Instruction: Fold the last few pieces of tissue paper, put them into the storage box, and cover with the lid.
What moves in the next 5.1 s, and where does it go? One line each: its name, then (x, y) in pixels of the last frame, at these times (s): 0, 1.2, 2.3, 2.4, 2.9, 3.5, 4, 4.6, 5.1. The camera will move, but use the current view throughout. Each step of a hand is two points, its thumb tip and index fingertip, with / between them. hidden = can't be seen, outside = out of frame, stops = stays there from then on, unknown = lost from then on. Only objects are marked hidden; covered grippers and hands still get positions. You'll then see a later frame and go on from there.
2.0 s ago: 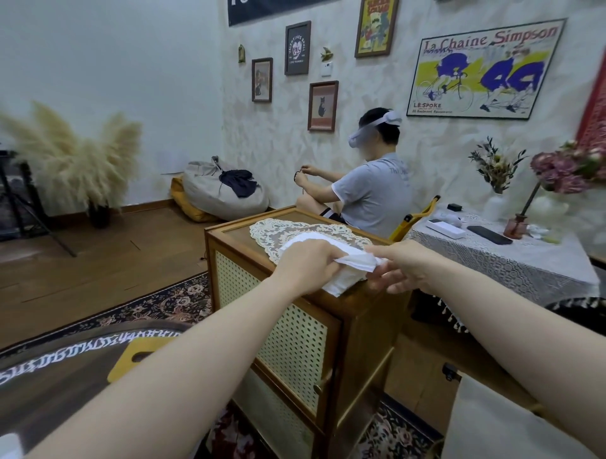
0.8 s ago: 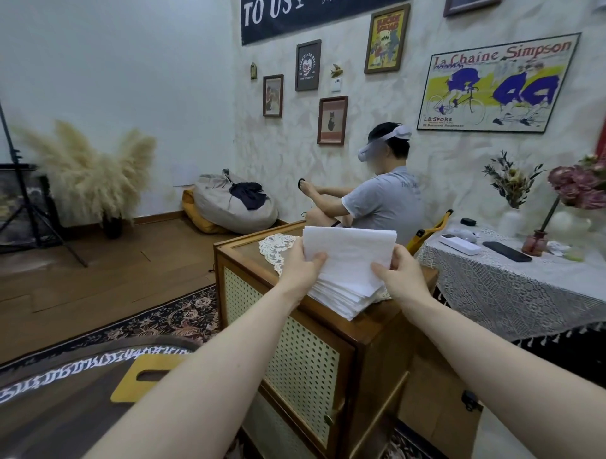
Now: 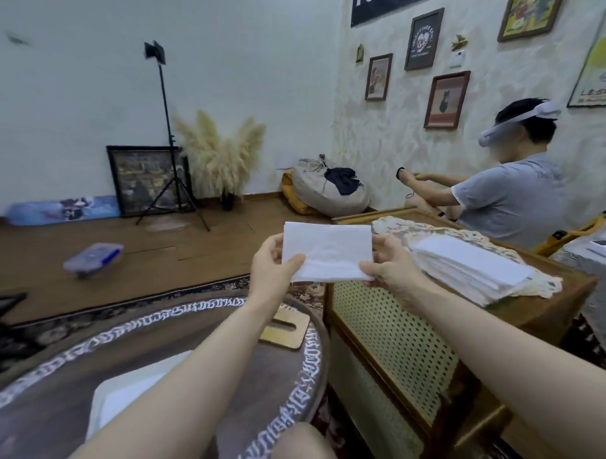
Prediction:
folded white tissue paper: (328, 252) (140, 401) (146, 408) (146, 409) (143, 397) stops
yellow wooden slotted lid: (283, 327) (283, 327) (283, 327) (283, 327) (283, 327) (273, 322) (277, 324) (262, 317) (188, 329)
left hand: (302, 253)/(293, 235) (76, 421)/(92, 397) (139, 426)/(152, 392) (139, 427)/(152, 393) (179, 362)/(177, 329) (257, 337)/(265, 313) (264, 341)/(274, 322) (248, 335)/(255, 312) (170, 361)/(180, 331)
right hand: (358, 267)/(361, 242) (198, 388)/(189, 367) (170, 401)/(158, 395) (171, 403)/(157, 396) (215, 365)/(212, 337) (280, 351)/(280, 325) (282, 342)/(277, 327) (272, 336)/(263, 322) (206, 354)/(198, 342)

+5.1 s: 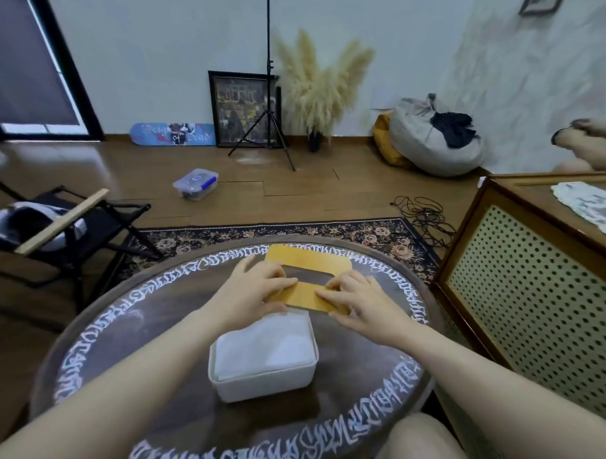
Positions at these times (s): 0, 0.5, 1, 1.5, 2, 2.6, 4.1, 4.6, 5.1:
yellow wooden slotted lid: (307, 277) (257, 330) (258, 337) (258, 337) (259, 336) stops
left hand: (287, 306)/(297, 277) (239, 372)/(244, 336) (247, 374)/(251, 337) (252, 370)/(254, 332) (252, 372)/(255, 334) (249, 362)/(250, 328) (247, 364)/(257, 329) (246, 363)/(259, 330) (245, 365)/(254, 333)
right hand: (329, 311)/(315, 292) (286, 363)/(271, 344) (289, 368)/(269, 347) (290, 362)/(270, 341) (291, 360)/(270, 338) (289, 355)/(281, 319) (291, 356)/(280, 310) (289, 354)/(278, 309) (293, 355)/(281, 318)

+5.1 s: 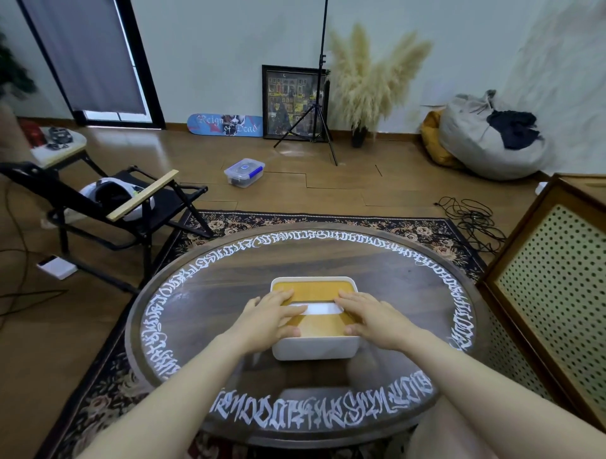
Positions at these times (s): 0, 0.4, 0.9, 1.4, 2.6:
left hand: (300, 328)/(308, 302) (298, 328)/(305, 302) (297, 329)/(300, 287) (300, 327)/(300, 285) (306, 342)/(311, 314)
right hand: (343, 326)/(332, 293) (340, 326)/(328, 298) (346, 330)/(339, 300) (348, 328)/(330, 290) (340, 334)/(326, 309)

